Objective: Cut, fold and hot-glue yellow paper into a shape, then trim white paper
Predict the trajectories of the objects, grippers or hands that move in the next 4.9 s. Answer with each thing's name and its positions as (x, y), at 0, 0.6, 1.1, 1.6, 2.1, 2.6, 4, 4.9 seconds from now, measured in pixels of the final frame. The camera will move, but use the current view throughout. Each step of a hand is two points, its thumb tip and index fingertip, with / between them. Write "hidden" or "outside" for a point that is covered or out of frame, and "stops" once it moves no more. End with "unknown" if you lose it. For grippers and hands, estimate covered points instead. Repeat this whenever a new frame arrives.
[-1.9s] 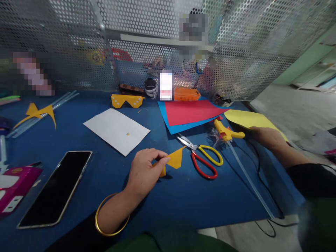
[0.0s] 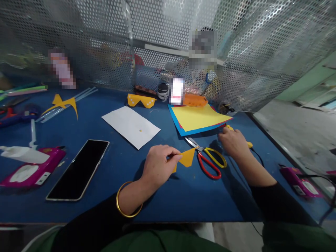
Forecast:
folded yellow paper glasses shape: (185, 158) (190, 162) (184, 155) (183, 161) (182, 153) (181, 150) (175, 151) (173, 148)
yellow hot glue gun: (236, 134) (243, 140) (243, 145) stops
left hand: (178, 155)/(181, 159) (181, 158)/(184, 161) (177, 153)/(179, 157) (178, 153)/(179, 158) (172, 145)/(172, 147) (172, 141)/(169, 142) (173, 140)/(170, 145) (173, 144)/(169, 148)

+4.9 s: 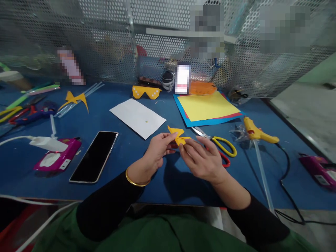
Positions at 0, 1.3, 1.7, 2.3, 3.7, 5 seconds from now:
folded yellow paper glasses shape: (178, 136) (183, 139) stops
yellow hot glue gun: (257, 132) (282, 125) (255, 134) (206, 151) stops
left hand: (178, 132)/(174, 137) (181, 142)/(185, 134) (182, 143)/(186, 135) stops
right hand: (183, 153)/(176, 151) (271, 136)/(279, 125) unknown

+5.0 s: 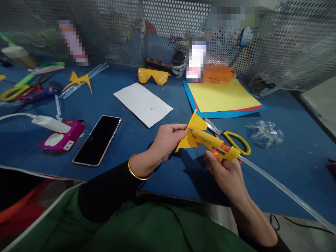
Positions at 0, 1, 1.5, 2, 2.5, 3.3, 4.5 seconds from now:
folded yellow paper glasses shape: (192, 132) (190, 131) (191, 132) (192, 133) (194, 134) (193, 145) (195, 149)
yellow hot glue gun: (216, 146) (237, 142) (291, 124) (275, 126) (283, 133) stops
left hand: (191, 133)/(196, 126) (189, 133)/(192, 125) (190, 132)/(192, 125) (191, 134)/(191, 126) (194, 138)/(191, 127) (193, 137)/(194, 133) (193, 143)/(194, 130)
right hand: (206, 150)/(207, 163) (228, 145)/(218, 147) (278, 132)/(282, 132) (273, 133)/(275, 132) (212, 128)/(217, 114) (202, 136)/(196, 141) (197, 142)/(196, 140)

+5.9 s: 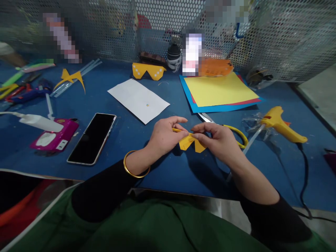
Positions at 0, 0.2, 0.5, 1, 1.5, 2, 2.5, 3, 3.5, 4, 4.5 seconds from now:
folded yellow paper glasses shape: (191, 141) (191, 142) (192, 140) (191, 139) (191, 139) (191, 140) (196, 129) (193, 129) (193, 127) (194, 129) (193, 132)
left hand: (187, 132)/(187, 122) (187, 133)/(188, 123) (186, 131)/(187, 121) (188, 130)/(187, 120) (186, 127)/(185, 119) (187, 128)/(185, 119) (195, 126)/(191, 125) (191, 127)/(188, 129) (188, 125)/(186, 128) (189, 125)/(189, 129) (190, 126)/(188, 130)
right hand: (194, 133)/(192, 132) (193, 135)/(192, 136) (197, 127)/(193, 128) (196, 134)/(195, 132) (194, 133)/(194, 130) (195, 131)/(192, 133) (200, 125)/(201, 122) (199, 123)/(198, 130) (208, 117)/(204, 121) (199, 124)/(201, 119) (202, 120)/(200, 121)

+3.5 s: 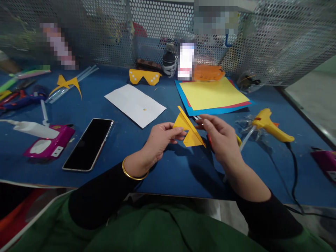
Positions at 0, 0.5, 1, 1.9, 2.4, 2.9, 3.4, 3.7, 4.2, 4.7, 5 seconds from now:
folded yellow paper glasses shape: (189, 130) (190, 132) (190, 135) (185, 118) (183, 119) (173, 114) (168, 117) (172, 117) (173, 122) (171, 125) (172, 126)
yellow hot glue gun: (269, 125) (269, 125) (269, 125) (269, 125) (269, 125) (269, 125) (269, 125) (269, 125) (264, 120) (311, 108) (277, 129)
left hand: (185, 128)/(182, 131) (186, 129)/(185, 132) (186, 129)/(184, 133) (180, 124)/(182, 125) (172, 119)/(181, 115) (187, 112)/(185, 125) (186, 116)/(185, 125) (188, 122)/(185, 124) (186, 127)/(189, 127) (185, 130)/(189, 129) (187, 128)/(188, 128)
right hand: (203, 120)/(199, 124) (194, 127)/(196, 122) (198, 123)/(196, 124) (208, 117)/(207, 117) (197, 117)/(196, 116) (190, 120)/(190, 119) (190, 124)/(189, 124) (248, 112)/(247, 111) (265, 130)/(267, 121) (290, 115)/(288, 115) (267, 133)/(259, 134)

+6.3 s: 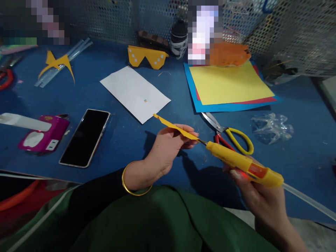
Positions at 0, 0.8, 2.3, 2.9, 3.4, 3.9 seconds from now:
folded yellow paper glasses shape: (177, 129) (178, 129) (178, 129) (179, 129) (183, 123) (182, 121)
yellow hot glue gun: (246, 167) (247, 167) (248, 168) (258, 167) (259, 159) (302, 121)
right hand: (230, 171)/(225, 171) (230, 171)/(227, 170) (230, 172)/(227, 169) (240, 171)/(234, 166) (245, 165)/(236, 161) (288, 131)/(298, 124)

